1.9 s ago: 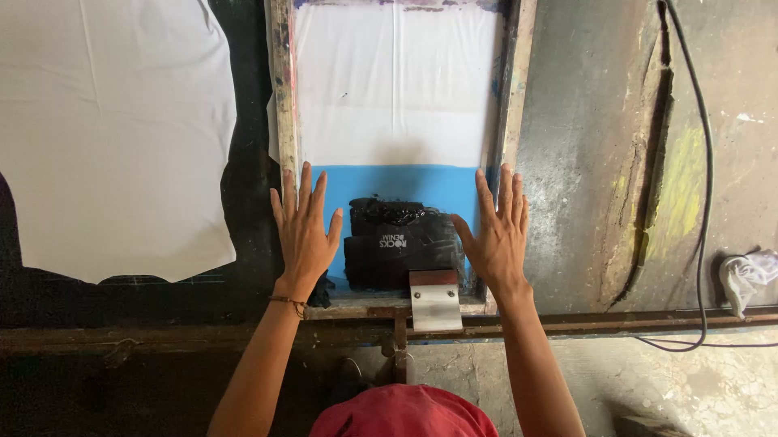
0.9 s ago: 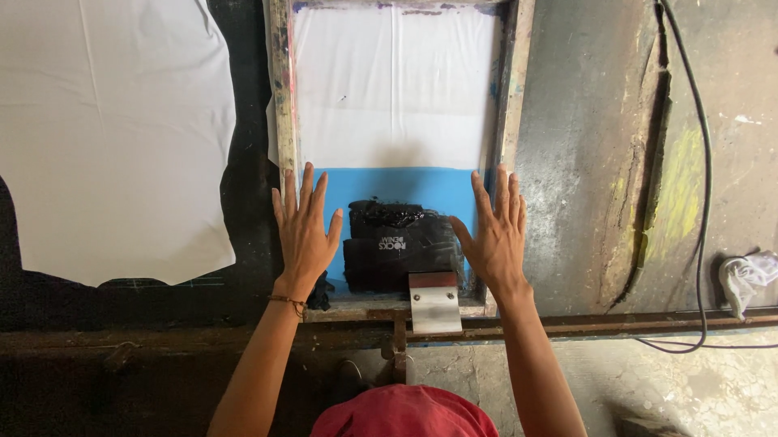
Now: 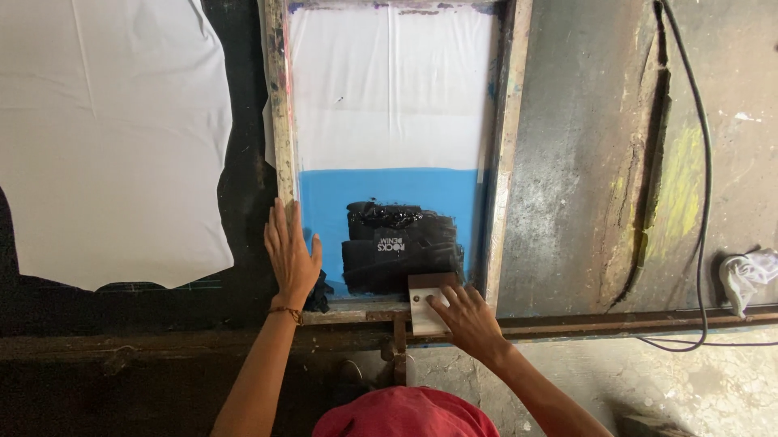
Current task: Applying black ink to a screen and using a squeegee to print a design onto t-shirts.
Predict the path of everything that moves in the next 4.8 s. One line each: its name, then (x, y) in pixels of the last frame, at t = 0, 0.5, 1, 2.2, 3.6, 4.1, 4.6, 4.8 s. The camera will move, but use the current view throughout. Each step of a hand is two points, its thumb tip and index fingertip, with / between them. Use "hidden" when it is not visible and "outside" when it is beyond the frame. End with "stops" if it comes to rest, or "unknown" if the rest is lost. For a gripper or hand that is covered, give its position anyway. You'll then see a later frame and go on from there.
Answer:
metal squeegee with red blade: (433, 303) (441, 271) (486, 221) (484, 223) (387, 228) (393, 258) (391, 246) (392, 234)
left hand: (315, 234)/(298, 201) (312, 233)/(290, 201) (302, 229)/(286, 209) (304, 231)/(287, 210) (377, 241)/(377, 228) (374, 278)/(376, 267) (374, 260)/(373, 251) (373, 252)/(374, 242)
right hand: (450, 334)/(433, 299) (440, 275)/(449, 274) (497, 222)/(490, 236) (497, 222)/(491, 235) (412, 233)/(411, 228) (419, 274)/(406, 263) (415, 254)/(409, 250) (416, 244)/(406, 241)

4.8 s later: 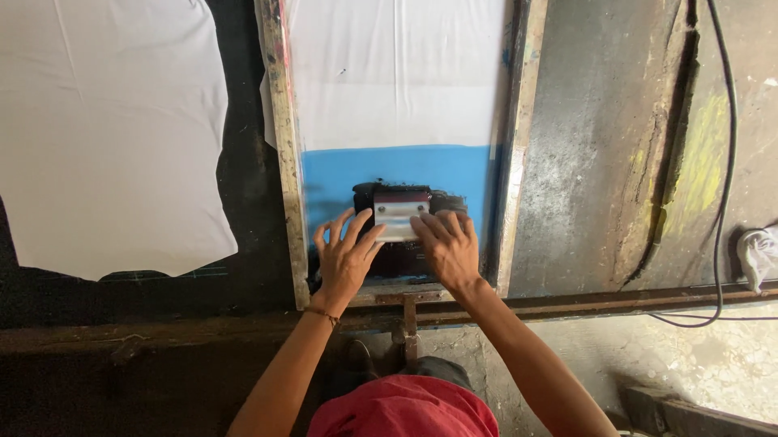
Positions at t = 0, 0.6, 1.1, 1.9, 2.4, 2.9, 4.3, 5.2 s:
wooden printing screen with blue and white mesh: (400, 137) (400, 137) (400, 137) (400, 137) (400, 137) (398, 136) (368, 155) (412, 135)
metal squeegee with red blade: (401, 217) (401, 224) (403, 258) (403, 260) (448, 242) (489, 226) (445, 218) (499, 215)
left hand: (380, 236)/(381, 225) (382, 240)/(381, 230) (383, 278)/(385, 268) (384, 280)/(384, 269) (339, 237)/(317, 214) (304, 220)/(287, 202) (284, 220)/(273, 209) (309, 199)/(295, 179)
right hand: (425, 227)/(414, 223) (424, 230)/(419, 228) (423, 270)/(415, 264) (420, 270)/(415, 265) (462, 249)/(463, 251) (500, 227)/(500, 220) (459, 222)/(459, 208) (514, 221)/(511, 210)

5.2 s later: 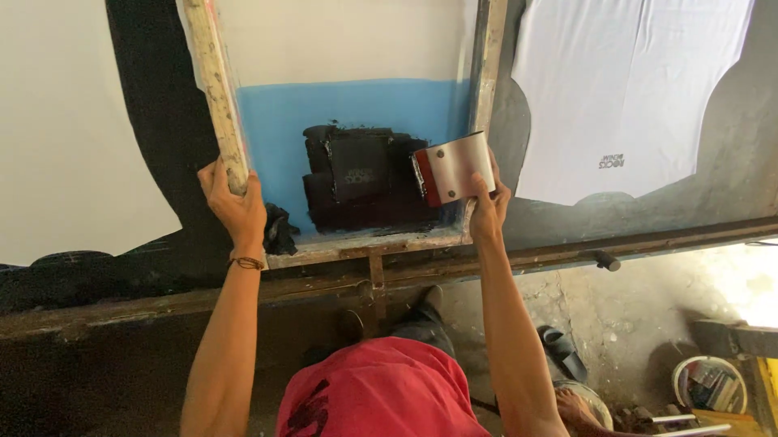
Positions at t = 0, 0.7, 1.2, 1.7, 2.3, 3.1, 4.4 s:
wooden printing screen with blue and white mesh: (353, 91) (371, 109) (368, 112) (370, 108) stops
metal squeegee with red blade: (453, 170) (475, 186) (464, 188) (466, 188) (383, 194) (382, 200) (382, 189)
left hand: (253, 172)/(233, 152) (274, 194)/(253, 171) (270, 195)/(250, 172) (274, 195)/(257, 175) (370, 209)/(369, 193) (365, 211)/(367, 207) (363, 201)/(366, 193)
right hand: (469, 175)/(467, 163) (490, 185)/(491, 184) (481, 190)/(486, 172) (484, 186)/(484, 173) (403, 203)/(399, 196) (403, 208)/(397, 204) (407, 197)/(396, 189)

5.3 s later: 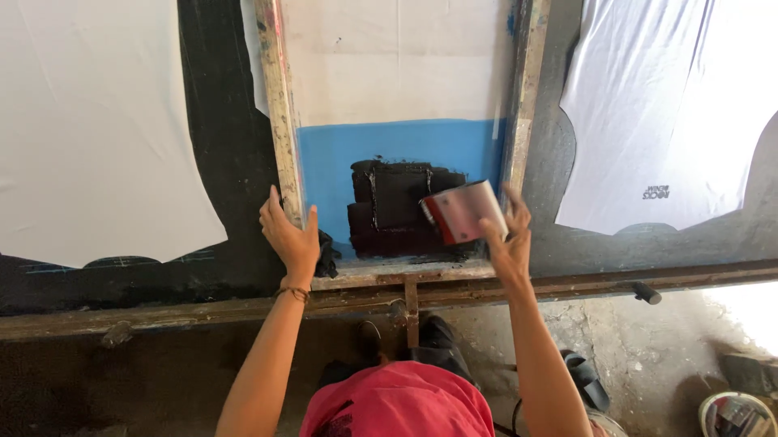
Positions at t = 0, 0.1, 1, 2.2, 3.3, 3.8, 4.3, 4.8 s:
wooden printing screen with blue and white mesh: (401, 118) (399, 117) (337, 132) (302, 122) (301, 159) (293, 161) (285, 159) (285, 159)
metal squeegee with red blade: (464, 214) (477, 206) (432, 215) (415, 184) (426, 218) (423, 221) (393, 229) (353, 247)
left hand: (312, 207)/(273, 186) (307, 202)/(283, 186) (242, 221)/(221, 208) (231, 196)/(212, 180) (255, 221)/(236, 204) (250, 225)/(230, 208) (276, 217)/(235, 198) (326, 257)/(332, 252)
right hand: (479, 219)/(479, 212) (492, 213)/(491, 208) (444, 222)/(447, 203) (428, 189)/(434, 174) (438, 223)/(446, 205) (436, 227)/(444, 208) (394, 236)/(405, 228) (384, 256)/(369, 250)

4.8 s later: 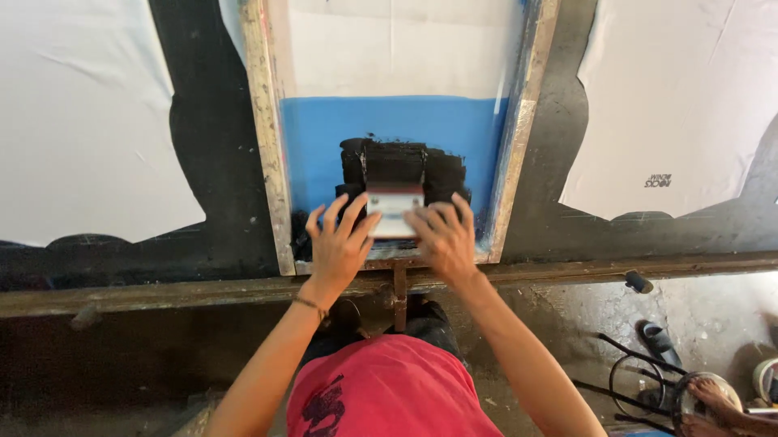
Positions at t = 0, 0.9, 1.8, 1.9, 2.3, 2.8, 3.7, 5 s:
wooden printing screen with blue and white mesh: (394, 98) (394, 98) (394, 98) (394, 98) (394, 98) (396, 91) (408, 78) (417, 94)
metal squeegee with red blade: (395, 211) (388, 230) (381, 180) (382, 191) (384, 232) (459, 193) (505, 162) (504, 169)
left hand: (368, 221)/(377, 216) (366, 240)/(368, 235) (359, 188)/(361, 184) (360, 202)/(362, 198) (362, 242)/(366, 229) (299, 180)/(264, 157) (297, 162)/(276, 143) (294, 165)/(277, 140)
right hand: (425, 223)/(409, 215) (415, 242)/(403, 234) (410, 194)/(397, 183) (410, 206)/(396, 196) (410, 248)/(399, 234) (469, 200)/(472, 202) (524, 174)/(523, 177) (518, 175)/(515, 162)

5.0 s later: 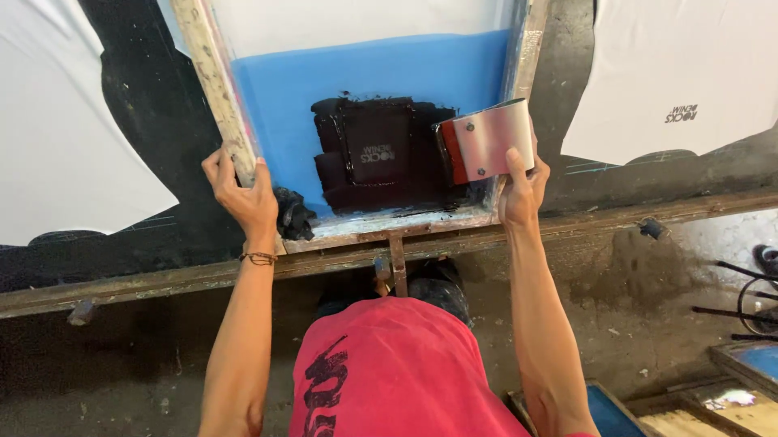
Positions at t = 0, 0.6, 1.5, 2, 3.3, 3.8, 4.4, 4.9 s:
wooden printing screen with blue and white mesh: (371, 67) (366, 57) (367, 46) stops
metal squeegee with red blade: (485, 142) (479, 143) (380, 173) (375, 143) (382, 208) (380, 177) (454, 164) (483, 151)
left hand: (257, 157)/(232, 133) (254, 157)/(230, 133) (359, 182)/(364, 181) (354, 156)/(357, 152) (363, 225)/(367, 213) (361, 191)/(364, 184) (272, 163)/(223, 140) (260, 159)/(240, 145)
right hand: (501, 148)/(498, 132) (500, 148)/(507, 120) (402, 183)/(394, 175) (400, 159)/(391, 146) (406, 222)/(398, 208) (401, 187)/(393, 178) (465, 173)/(466, 166) (502, 148)/(496, 161)

